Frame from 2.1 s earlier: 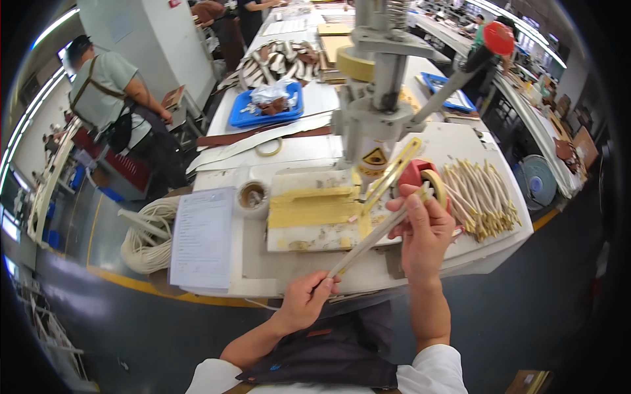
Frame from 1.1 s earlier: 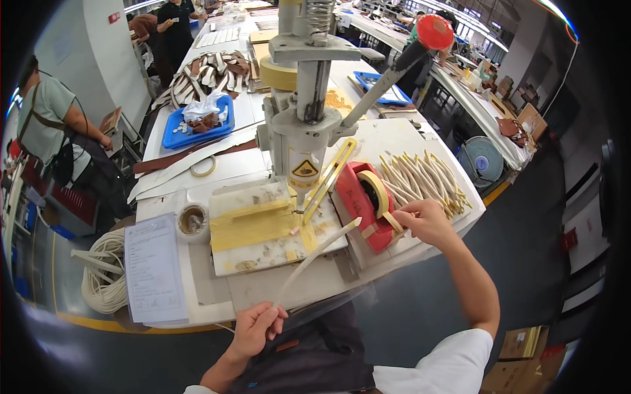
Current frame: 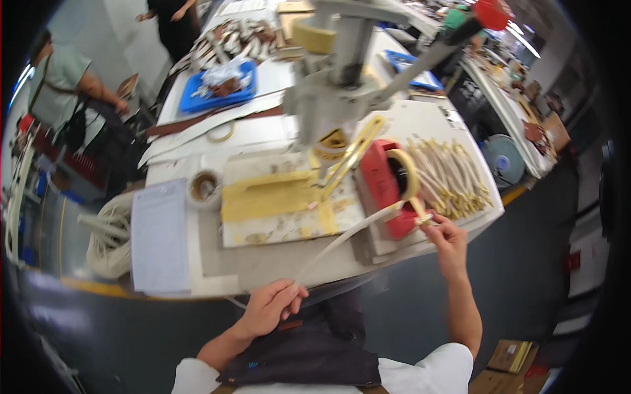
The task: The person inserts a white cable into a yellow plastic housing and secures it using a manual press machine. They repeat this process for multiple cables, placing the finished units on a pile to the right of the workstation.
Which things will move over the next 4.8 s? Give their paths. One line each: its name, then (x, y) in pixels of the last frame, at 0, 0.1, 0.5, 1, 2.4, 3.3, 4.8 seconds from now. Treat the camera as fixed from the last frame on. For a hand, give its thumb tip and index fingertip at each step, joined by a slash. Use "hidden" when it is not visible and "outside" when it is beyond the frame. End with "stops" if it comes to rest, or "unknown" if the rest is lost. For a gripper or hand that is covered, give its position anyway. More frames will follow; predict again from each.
long white cable: (317, 258) (325, 253) (326, 276) (322, 283) (351, 283) (369, 305) (351, 287)
strip of yellow tape: (423, 219) (427, 220) (328, 304) (309, 295) (331, 296) hidden (333, 297)
left hand: (294, 287)/(304, 296) (295, 288)/(306, 296) (311, 294)/(318, 291) (307, 300)/(315, 289) (335, 301)/(331, 295) (351, 318)/(355, 327) (325, 301)/(329, 282)
right hand: (427, 227)/(426, 237) (435, 226)/(431, 236) (331, 307)/(339, 304) (316, 298)/(325, 298) (344, 282)/(346, 278) (351, 312)/(352, 303) (349, 289)/(346, 283)

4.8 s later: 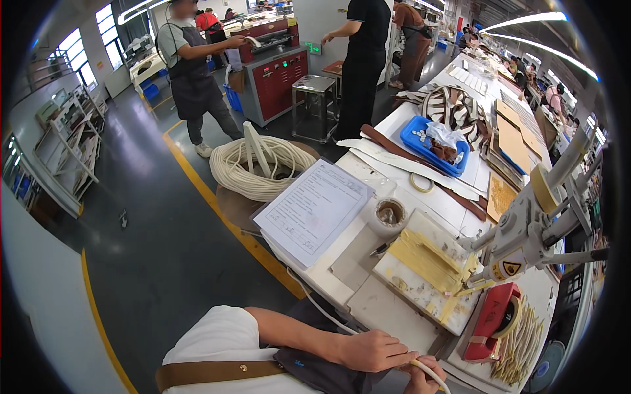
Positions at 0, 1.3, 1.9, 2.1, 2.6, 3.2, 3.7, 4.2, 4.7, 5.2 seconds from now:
long white cable: (419, 364) (417, 366) (416, 365) (416, 365) (417, 364) (415, 365) (408, 358) (410, 353) (417, 359) (414, 369)
strip of yellow tape: (411, 361) (409, 363) (409, 363) (409, 362) (409, 362) (407, 361) (402, 355) (402, 351) (409, 357) (403, 371)
left hand: (397, 360)/(416, 350) (400, 366)/(411, 354) (399, 365)/(409, 353) (399, 366)/(409, 353) (400, 365)/(409, 353) (400, 366)/(410, 353) (395, 360)/(402, 350) (397, 358)/(402, 348) (403, 364)/(400, 358) (399, 370)/(382, 380)
right hand: (413, 365)/(415, 360) (411, 365)/(416, 360) (411, 364)/(415, 360) (411, 364)/(415, 360) (412, 364)/(416, 360) (413, 364)/(418, 361) (408, 361)/(414, 354) (408, 358)/(412, 353) (411, 360)/(415, 358) (401, 372)/(407, 371)

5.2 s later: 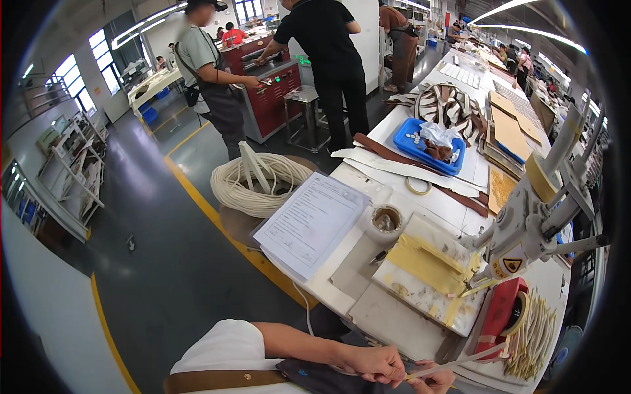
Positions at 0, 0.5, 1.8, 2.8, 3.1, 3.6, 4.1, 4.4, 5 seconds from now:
long white cable: (419, 374) (423, 381) (400, 348) (431, 298) (434, 290) (434, 291) (439, 292) stops
strip of yellow tape: (408, 376) hidden (388, 349) (439, 298) (442, 291) (445, 291) (450, 291) stops
left hand: (404, 376)/(388, 386) (400, 387)/outside (380, 354)/(388, 347) (408, 303)/(412, 296) (414, 295)/(420, 289) (406, 296)/(423, 289) (417, 295)/(435, 289) (430, 291)/(440, 289) (429, 297)/(437, 293)
right hand: (406, 377)/(412, 376) (403, 387)/(408, 379) (434, 345)/(430, 340) (478, 287)/(475, 295) (479, 278)/(479, 287) (476, 282)/(485, 278) (475, 283)/(481, 279) (472, 284)/(483, 275) (472, 282)/(474, 284)

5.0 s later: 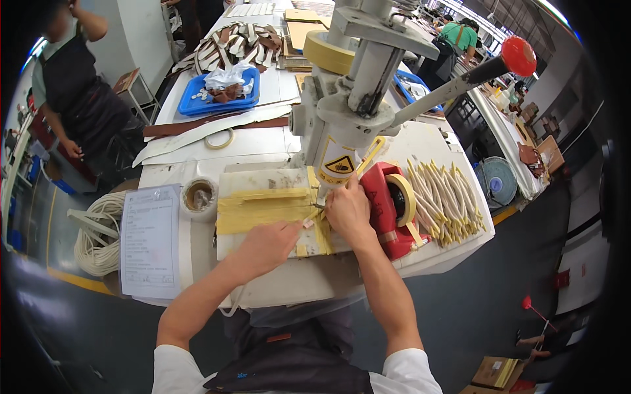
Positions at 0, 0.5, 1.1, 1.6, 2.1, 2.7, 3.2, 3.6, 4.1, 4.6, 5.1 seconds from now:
long white cable: (306, 222) (308, 220) (309, 220) (304, 222) (314, 219) (308, 221) (308, 221) (306, 222) (306, 221) (296, 220) (282, 228)
press lever with red knob: (457, 88) (457, 88) (457, 88) (457, 88) (457, 92) (449, 89) (456, 107) (459, 122) (452, 146) (471, 143) (457, 91)
left hand: (293, 238)/(298, 229) (297, 235)/(299, 228) (298, 236)/(304, 225) (295, 231)/(299, 225) (300, 233)/(302, 227) (296, 238)/(298, 231) (292, 239)/(299, 226) (295, 235)/(299, 227) (294, 236)/(298, 227) (292, 231)/(294, 218) (292, 224)/(290, 217)
right hand: (333, 193)/(337, 193) (333, 199)/(338, 192) (333, 196)/(338, 196) (369, 188)/(372, 168) (546, 62)/(491, 57) (527, 42)/(518, 52) (546, 77)/(533, 85) (557, 114)/(541, 122) (551, 177)/(532, 185) (557, 160)/(522, 170) (361, 208)/(358, 186)

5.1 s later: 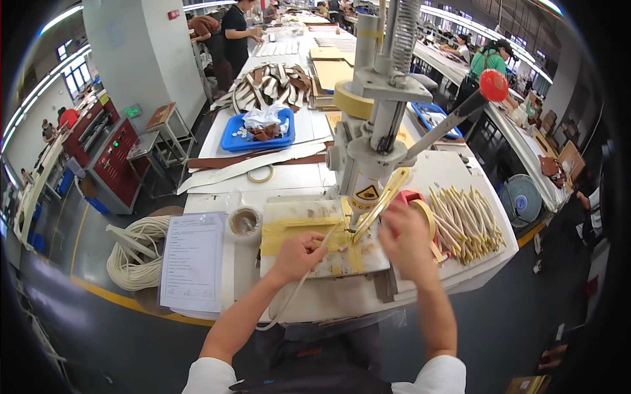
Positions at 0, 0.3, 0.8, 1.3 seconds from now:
long white cable: (317, 251) (323, 247) (299, 266) (296, 256)
short white cable piece with yellow tips: (380, 204) (378, 203) (375, 206) (472, 239)
left hand: (326, 248)/(325, 242) (327, 249)/(325, 242) (316, 243)/(316, 237) (310, 240)/(308, 232)
right hand: (386, 231)/(383, 211) (362, 238)/(357, 231) (362, 239)/(361, 230) (471, 263)/(480, 266)

